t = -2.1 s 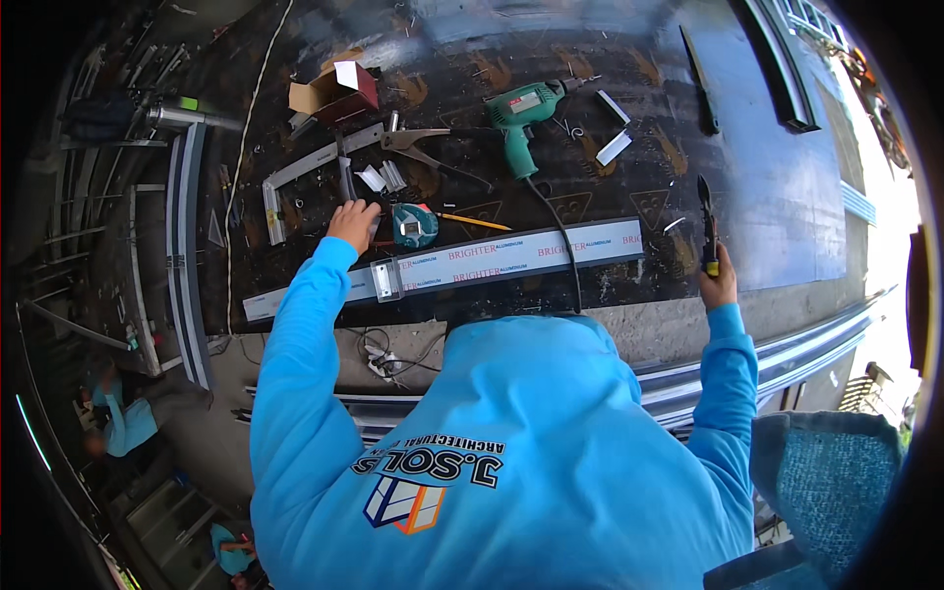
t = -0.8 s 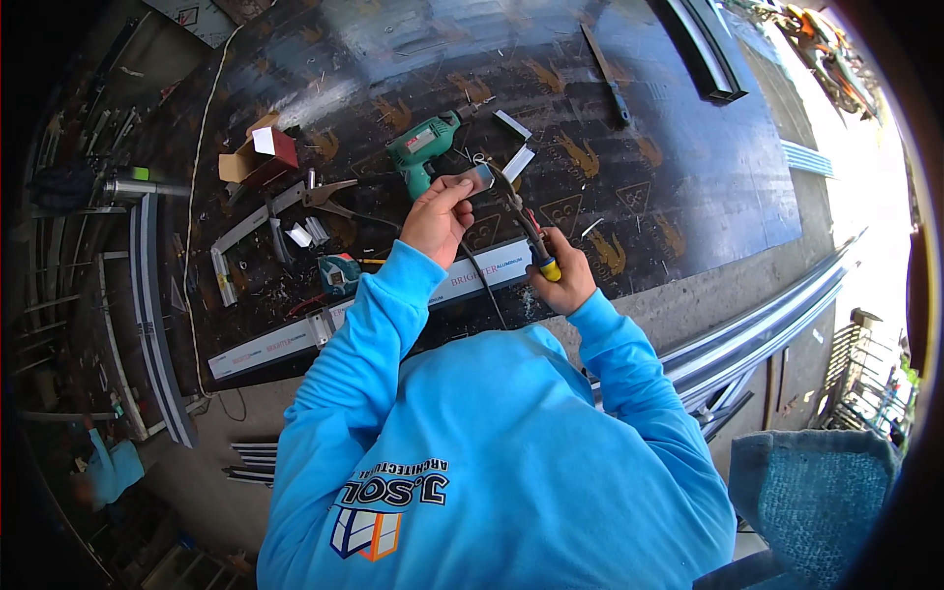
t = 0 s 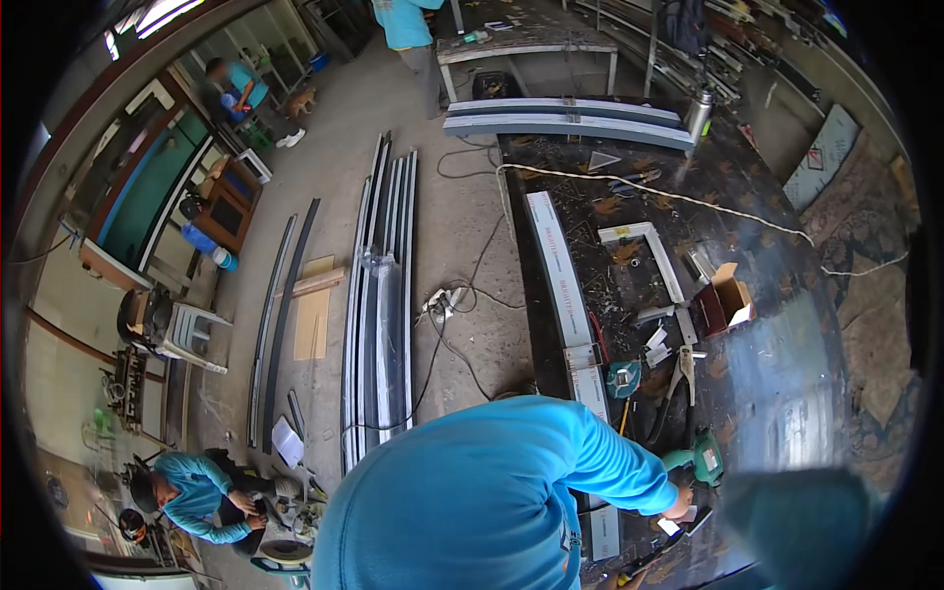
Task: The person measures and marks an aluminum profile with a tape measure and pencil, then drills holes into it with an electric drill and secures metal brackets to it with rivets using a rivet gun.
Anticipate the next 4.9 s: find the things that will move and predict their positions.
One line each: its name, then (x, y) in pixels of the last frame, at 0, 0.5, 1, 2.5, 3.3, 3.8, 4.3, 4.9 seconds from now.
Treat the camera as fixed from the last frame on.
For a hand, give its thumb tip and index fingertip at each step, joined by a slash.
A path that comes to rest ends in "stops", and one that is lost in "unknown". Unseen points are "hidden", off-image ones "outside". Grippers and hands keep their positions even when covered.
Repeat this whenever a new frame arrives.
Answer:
tin snips with yellow and red handles: (652, 558) (641, 568) (652, 561) (668, 560) (669, 554) outside (485, 584) (637, 588)
small aluminum angle bracket: (689, 513) (698, 522) (709, 531) (718, 540) (706, 540) outside (518, 540) (584, 347)
left hand: (683, 520)/(691, 517) (684, 537)/(693, 518) (700, 539)/(701, 537) (709, 544)/(709, 543) (697, 545)/(696, 543) outside (516, 532)/(516, 538) (588, 339)/(593, 340)
right hand: (626, 572)/(642, 564) (612, 570)/(640, 571) (614, 565)/(638, 566) (637, 550)/(639, 557) (637, 545)/(637, 556) (514, 577)/(512, 589) (462, 558)/(463, 577) (682, 504)/(704, 522)

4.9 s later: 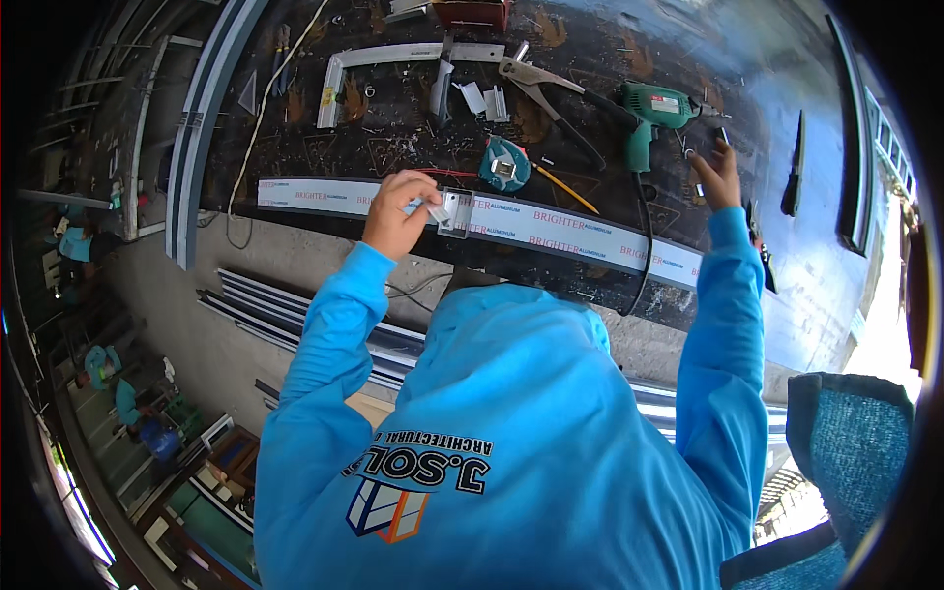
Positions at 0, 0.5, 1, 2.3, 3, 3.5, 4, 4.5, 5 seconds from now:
green electric drill: (653, 112) (652, 113) (739, 233) (499, 365) (452, 318) (435, 299) (429, 289) (428, 286) (433, 281)
small aluminum angle bracket: (438, 214) (460, 215) (461, 217) (463, 206) (461, 219) (457, 225) stops
left hand: (430, 204)/(434, 199) (457, 226)/(462, 201) (457, 237)/(468, 203) (463, 212)/(468, 194) (467, 195)/(488, 186) (471, 210)/(483, 212) (469, 214)/(479, 215) stops
right hand: (688, 156)/(722, 142) (660, 112)/(686, 134) (768, 290)/(763, 259) (505, 423)/(546, 353) (435, 381)/(493, 298) (418, 357)/(474, 275) (408, 343)/(469, 267) (406, 333)/(465, 259) (414, 310)/(467, 245)

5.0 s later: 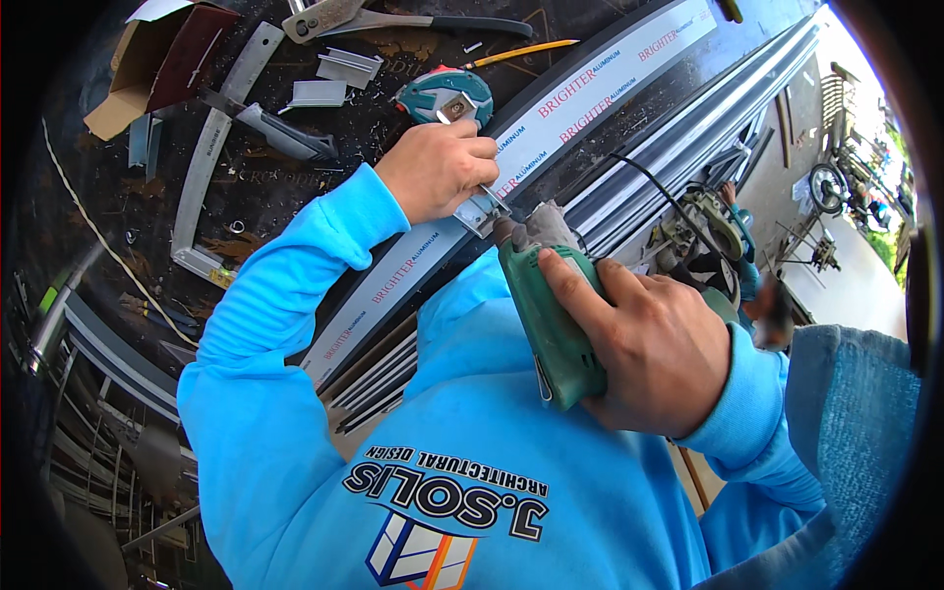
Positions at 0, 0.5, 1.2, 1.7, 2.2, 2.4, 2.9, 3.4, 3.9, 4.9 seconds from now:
green electric drill: (555, 310) (554, 312) (553, 317) (555, 315) (554, 318) (554, 319) (553, 314) (547, 306) (604, 315) outside
hand rivet gun with black handles: (391, 21) (391, 21) (391, 21) (391, 21) (391, 21) (391, 21) (391, 21) (391, 21) (391, 21) (355, 5)
left hand: (473, 187)/(480, 179) (484, 183)/(486, 175) (480, 190)/(495, 166) (467, 217)/(492, 203) (462, 218)/(496, 193) (460, 218)/(496, 190) (460, 221)/(492, 190) (462, 219)/(493, 193) (467, 216)/(498, 189) (181, 73)/(168, 61)
right hand: (593, 374)/(562, 259) (600, 358)/(551, 252) (612, 354)/(558, 249) (610, 355)/(561, 252) (605, 364)/(558, 260) (600, 363)/(553, 263) (602, 360)/(559, 263) (596, 344)/(553, 250) (663, 386)/(625, 237) (408, 39)/(385, 19)

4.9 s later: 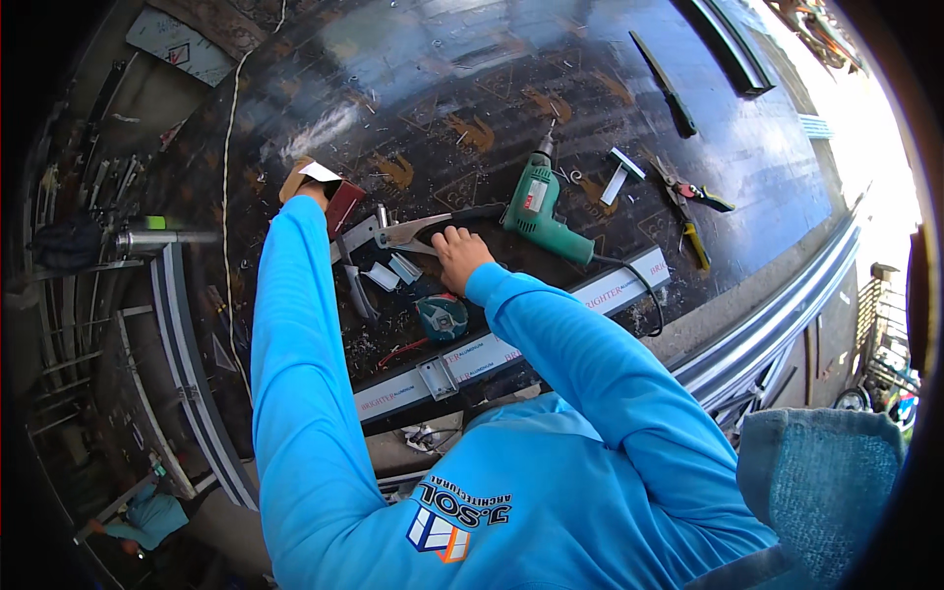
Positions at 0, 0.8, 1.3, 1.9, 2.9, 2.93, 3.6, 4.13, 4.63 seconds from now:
hand rivet gun with black handles: (425, 232) (451, 308) (421, 392) (448, 431) (462, 388) (458, 385) (493, 389) (494, 395) (494, 409)
blind rivet: hidden (377, 279) (355, 338) (430, 371) hidden hidden hidden hidden hidden
left hand: (327, 193)/(324, 176) (345, 281)/(354, 274) (328, 336)/(339, 331) (421, 367)/(431, 362) (473, 353)/(468, 341) (472, 354)/(468, 342) (476, 368)/(446, 352) (579, 403)/(586, 367) (553, 397)/(573, 376)
right hand: (449, 264)/(441, 245) (468, 310)/(445, 298) (455, 365)/(435, 346) (481, 415)/(478, 385) (484, 377)/(483, 341) (485, 374)/(483, 342) (483, 357)/(485, 327) (507, 379)/(515, 357) (496, 375)/(514, 367)

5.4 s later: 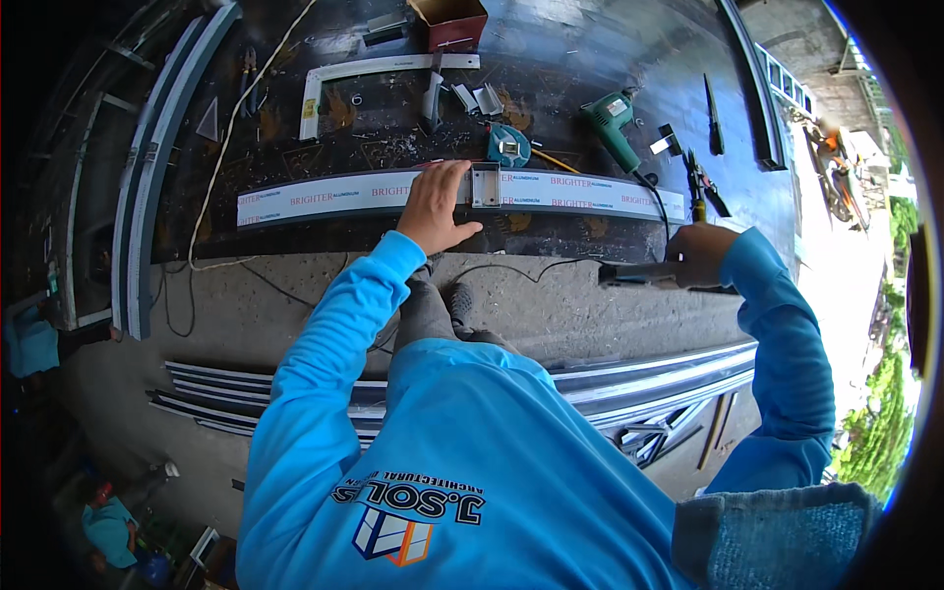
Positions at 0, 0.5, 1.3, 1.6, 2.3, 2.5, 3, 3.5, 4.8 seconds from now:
green electric drill: (611, 121) (613, 112) (688, 160) (616, 207) (525, 159) (516, 167) (506, 159) (509, 166) (615, 112)
hand rivet gun with black handles: (667, 273) (528, 82) (528, 82) (528, 82) (528, 82) (528, 82) (528, 82) (528, 82) (541, 68)
left hand: (476, 222)/(469, 161) (478, 224)/(488, 170) (473, 229)/(489, 186) (473, 229)/(488, 175) (476, 231)/(489, 170) (476, 232)/(489, 170) (476, 229)/(488, 167) (477, 231)/(491, 171) (419, 25)/(426, 19)
right hand: (683, 278)/(677, 271) (583, 131)/(627, 102) (683, 158)/(687, 159) (621, 208)/(646, 201) (539, 183)/(537, 151) (537, 192)/(531, 154) (534, 183)/(521, 150) (543, 197)/(530, 161) (533, 104)/(535, 100)

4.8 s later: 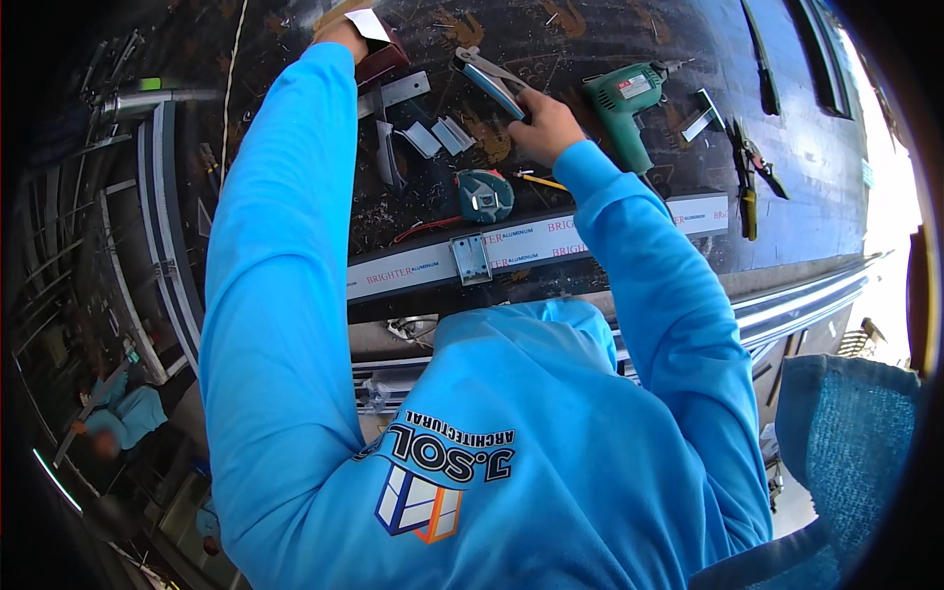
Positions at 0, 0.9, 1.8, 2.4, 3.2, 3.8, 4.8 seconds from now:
hand rivet gun with black handles: (501, 91) (581, 229) (552, 291) (553, 254) (575, 263) (604, 232) (548, 101)
blind rivet: hidden (491, 206) (478, 251) hidden hidden hidden hidden
left hand: (359, 38)/(366, 23) (486, 217)/(490, 205) (461, 260)/(456, 221) (496, 253)/(475, 203) (587, 335)/(588, 289) (496, 241)/(474, 234) (501, 253)/(492, 247)
right hand: (513, 125)/(517, 111) (596, 239)/(575, 241) (532, 308)/(540, 282) (510, 253)/(540, 242) (519, 256)/(540, 251) (517, 246)/(532, 234) (616, 67)/(616, 77)

